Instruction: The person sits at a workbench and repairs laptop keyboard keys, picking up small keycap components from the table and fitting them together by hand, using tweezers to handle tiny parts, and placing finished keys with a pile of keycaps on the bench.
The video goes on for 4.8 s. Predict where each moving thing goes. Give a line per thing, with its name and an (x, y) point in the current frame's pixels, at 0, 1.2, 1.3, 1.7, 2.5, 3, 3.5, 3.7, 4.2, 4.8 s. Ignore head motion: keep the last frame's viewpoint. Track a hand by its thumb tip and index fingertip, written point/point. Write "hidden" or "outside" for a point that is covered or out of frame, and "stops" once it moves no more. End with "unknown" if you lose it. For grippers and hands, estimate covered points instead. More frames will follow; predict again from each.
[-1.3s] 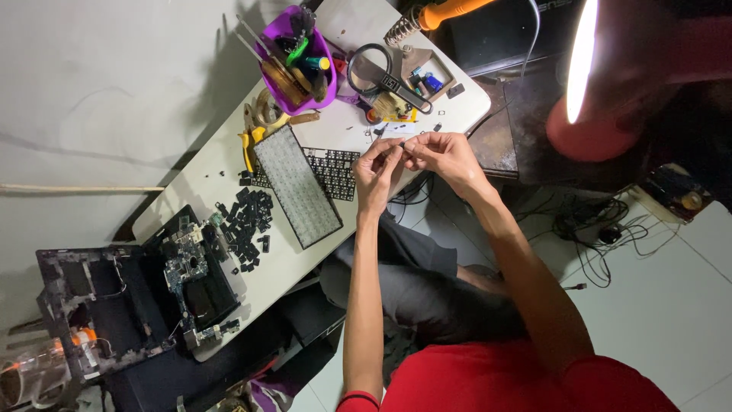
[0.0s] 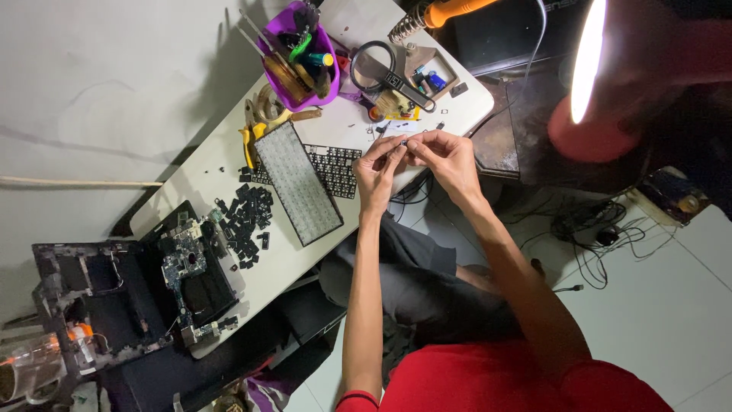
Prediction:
right hand: (409, 143)/(410, 140) (422, 137)/(416, 137) (418, 141)/(414, 142) (415, 143)/(412, 146) (413, 144)/(412, 147) (415, 146)/(416, 148) (417, 148)/(418, 149) (416, 149)/(418, 152) (419, 151)/(421, 153) (417, 147)/(417, 148)

